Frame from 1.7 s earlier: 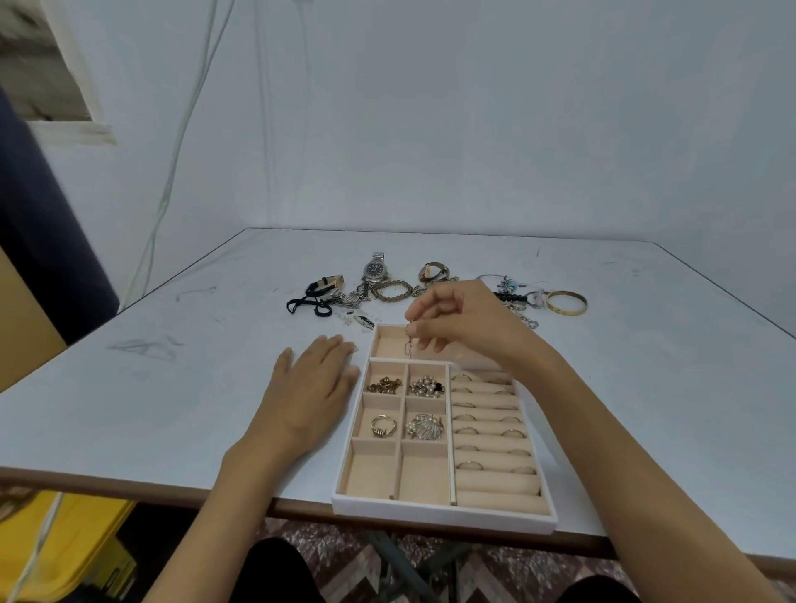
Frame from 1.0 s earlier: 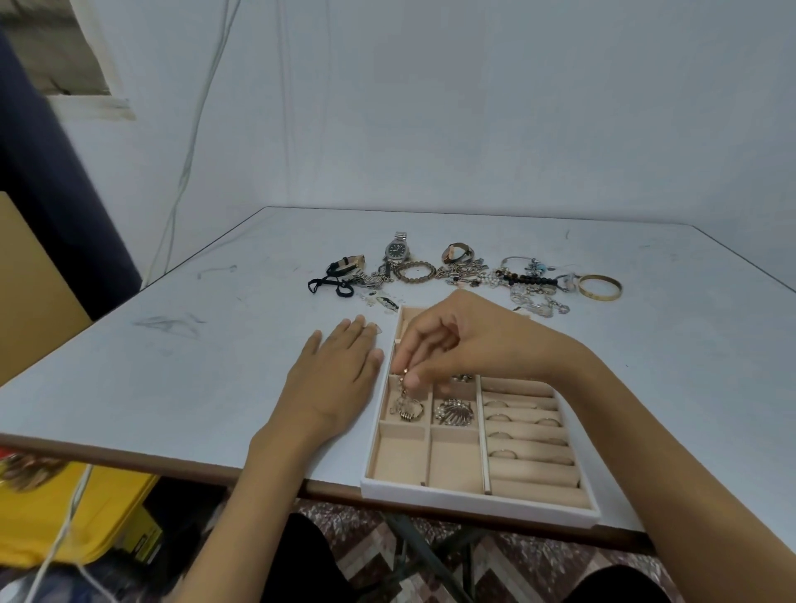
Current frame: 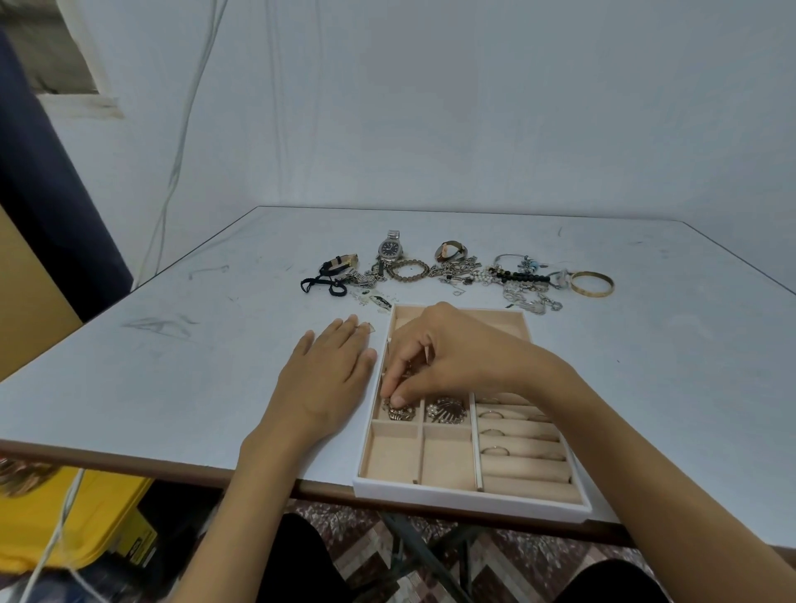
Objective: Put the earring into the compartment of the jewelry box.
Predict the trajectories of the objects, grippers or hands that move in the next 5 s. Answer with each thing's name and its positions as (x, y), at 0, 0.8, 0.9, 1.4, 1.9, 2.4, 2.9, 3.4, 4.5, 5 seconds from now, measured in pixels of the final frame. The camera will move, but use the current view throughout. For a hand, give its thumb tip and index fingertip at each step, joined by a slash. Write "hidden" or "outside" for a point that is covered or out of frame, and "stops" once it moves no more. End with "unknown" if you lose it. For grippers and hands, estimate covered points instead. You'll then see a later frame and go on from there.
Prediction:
pearl strand earring with black clover: hidden hidden hidden (470, 278) (470, 276) (469, 278) (479, 254) (457, 231) (453, 387) (468, 432)
silver bow earring with black bead: hidden hidden hidden (457, 283) (453, 281) (450, 283) (443, 252) (417, 223) (408, 253) (413, 258)
left hand: (368, 344)/(367, 314) (370, 343)/(371, 316) (374, 346)/(373, 318) (404, 277)/(415, 276) (441, 275)/(448, 274) (438, 274)/(441, 277) (440, 254)/(437, 256) (414, 227)/(412, 230) (408, 273)/(411, 262) (416, 263)/(414, 258)
right hand: (387, 405)/(376, 392) (384, 373)/(375, 368) (395, 341)/(385, 337) (487, 265)/(475, 256) (474, 279)/(465, 278) (478, 281)/(469, 279) (488, 237)/(489, 233) (487, 169)/(493, 164) (427, 317)/(417, 311) (460, 377)/(431, 384)

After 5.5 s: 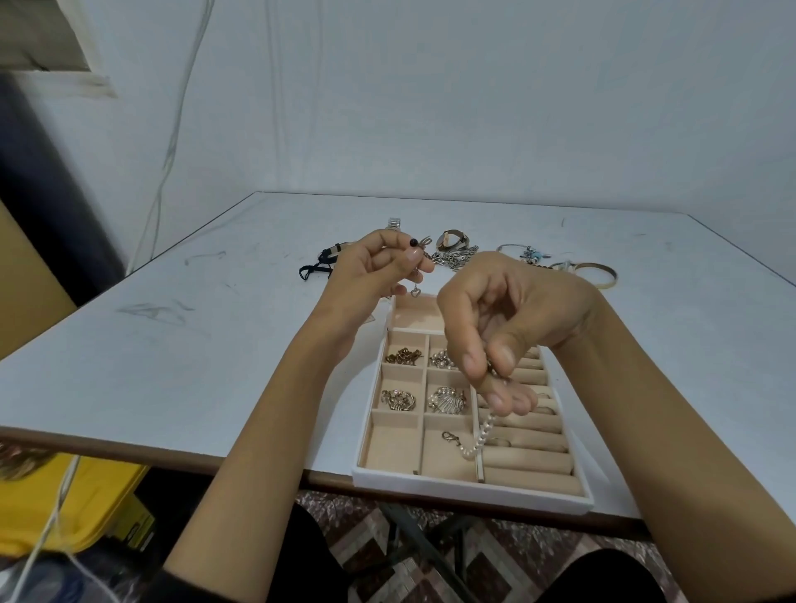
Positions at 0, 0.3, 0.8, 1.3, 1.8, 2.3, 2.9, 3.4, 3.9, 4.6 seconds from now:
pearl strand earring with black clover: (485, 429) (488, 422) (473, 433) (439, 436) (455, 440) (446, 464) stops
right hand: (478, 374)/(449, 380) (482, 358)/(456, 363) (470, 368)/(446, 369) (432, 371)/(417, 369) (455, 384)/(441, 378) (435, 441)/(423, 433) (437, 444)/(422, 437) (434, 449)/(430, 448) (471, 384)/(465, 382) (557, 368)/(552, 333)

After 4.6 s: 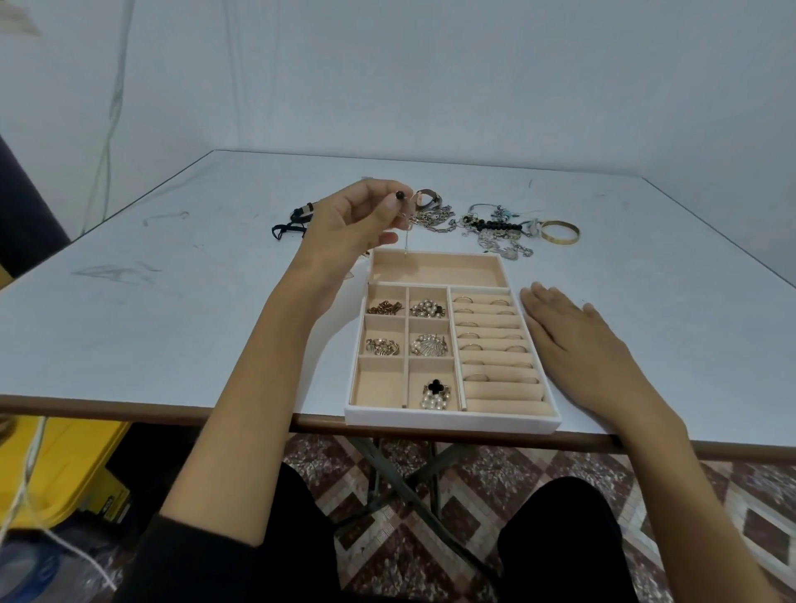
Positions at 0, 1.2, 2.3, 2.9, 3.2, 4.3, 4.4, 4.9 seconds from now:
silver bow earring with black bead: (404, 201) (375, 354) (383, 396) (383, 400) (379, 399) stops
left hand: (397, 202)/(411, 197) (375, 337)/(390, 338) (392, 377)/(405, 381) (402, 391)/(405, 380) (395, 384)/(405, 379) (436, 238)/(443, 237) (452, 234)/(461, 234) (474, 230)/(497, 236)
right hand: (528, 314)/(523, 284) (526, 314)/(521, 284) (526, 316)/(521, 285) (525, 314)/(520, 285) (526, 315)/(521, 286) (538, 274)/(530, 277) (536, 254)/(528, 255) (517, 256)/(516, 252)

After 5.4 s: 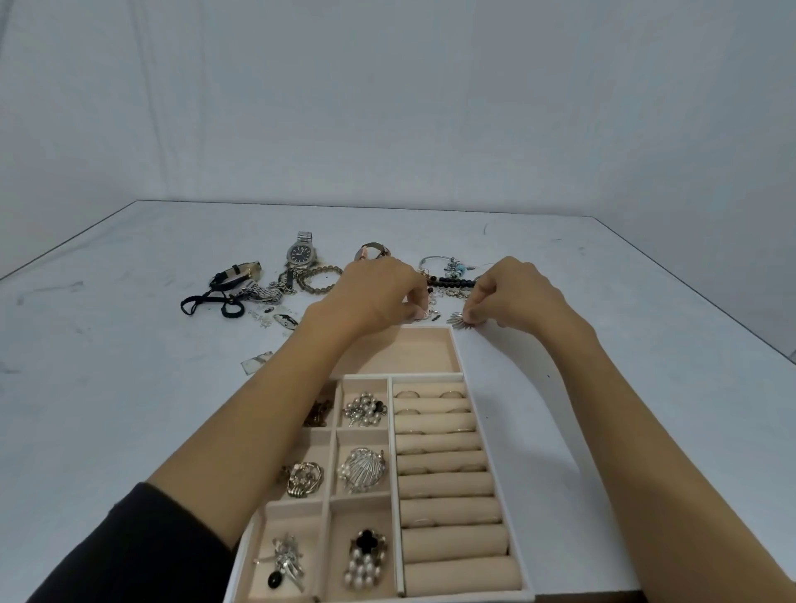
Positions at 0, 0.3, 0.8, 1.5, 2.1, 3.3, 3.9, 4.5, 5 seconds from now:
silver fan-shaped earring: (460, 321) (460, 319) (461, 302) (343, 456) (356, 556) (354, 545) stops
silver openwork earring: (422, 306) (423, 306) (379, 257) (321, 267) (329, 274) (334, 275) (341, 277) (313, 442) (292, 536)
left hand: (422, 307)/(425, 305) (425, 301)/(422, 302) (372, 255)/(368, 254) (317, 270)/(305, 270) (322, 273)/(312, 273) (324, 275)/(317, 273) (324, 282)/(342, 271) (305, 473)/(306, 459) (290, 550)/(306, 533)
right hand: (471, 321)/(467, 316) (474, 318)/(467, 315) (468, 290)/(462, 291) (347, 443)/(339, 431) (339, 546)/(327, 525) (346, 418)/(341, 414) (481, 401)/(471, 358) stops

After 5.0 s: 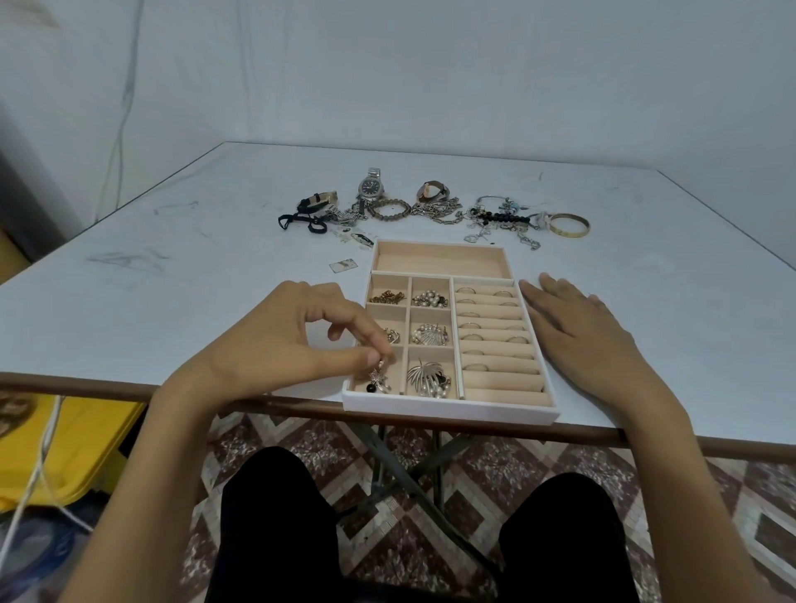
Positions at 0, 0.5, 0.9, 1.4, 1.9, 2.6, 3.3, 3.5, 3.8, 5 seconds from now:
silver openwork earring: (382, 366) (381, 372) (384, 381) stops
silver earring with long chain: (529, 241) (529, 241) (529, 241) (529, 241) (529, 241) (523, 241) (528, 231) (526, 232) (526, 222) (429, 229)
heart-shaped outline earring: (474, 237) (474, 237) (474, 237) (474, 237) (474, 237) (476, 239) (433, 205) (413, 202) (417, 199) (412, 196)
left hand: (388, 359)/(399, 349) (388, 366)/(399, 361) (402, 373)/(404, 362) (404, 321)/(401, 311) (413, 205)/(418, 200) (484, 235)/(476, 232) (426, 199)/(436, 203) (409, 191)/(418, 191) (413, 187)/(421, 187) (411, 182)/(415, 182)
right hand: (525, 304)/(520, 275) (525, 304)/(520, 273) (525, 304)/(520, 274) (524, 302)/(518, 275) (545, 250)/(542, 252) (533, 243)/(530, 244) (534, 222)/(531, 226) (535, 217)/(536, 217) (523, 209)/(524, 201) (443, 238)/(444, 219)

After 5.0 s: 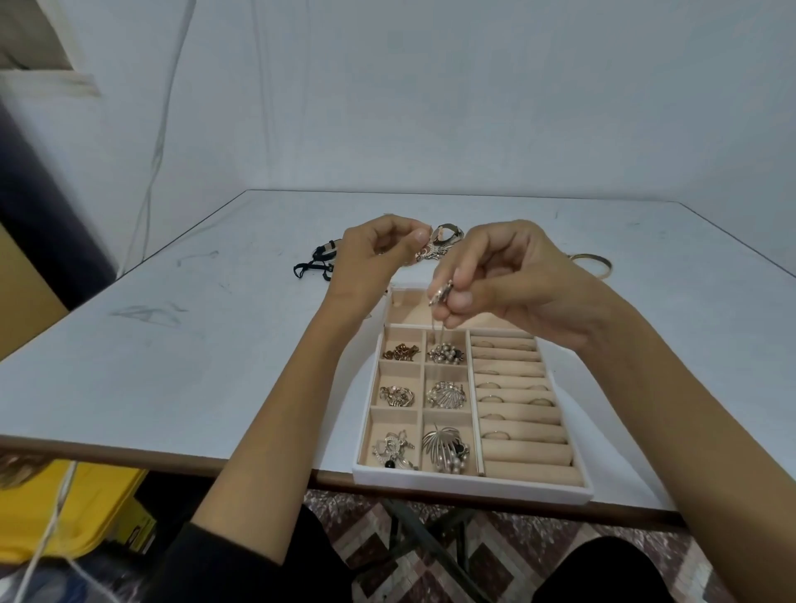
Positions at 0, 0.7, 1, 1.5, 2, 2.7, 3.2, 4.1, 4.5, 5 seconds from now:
silver earring with long chain: (440, 296) (403, 314) (380, 385) (390, 427) (386, 447) (383, 451) (386, 444) stops
heart-shaped outline earring: (424, 249) (428, 250) (429, 251) (430, 255) (432, 257) (434, 260) (438, 263) (455, 310) (454, 423) (452, 453)
left hand: (423, 235)/(427, 234) (430, 240)/(433, 237) (427, 238)/(430, 240) (428, 240)/(430, 240) (432, 243)/(433, 245) (435, 245)/(436, 247) (436, 255)/(441, 249) (458, 301)/(466, 296) (469, 415)/(475, 400) (461, 432)/(470, 417)
right hand: (455, 305)/(456, 287) (412, 326)/(415, 313) (398, 386)/(389, 367) (391, 420)/(374, 402) (402, 435)/(386, 427) (384, 439)/(369, 429) (500, 340)/(483, 314) (558, 367)/(562, 323) stops

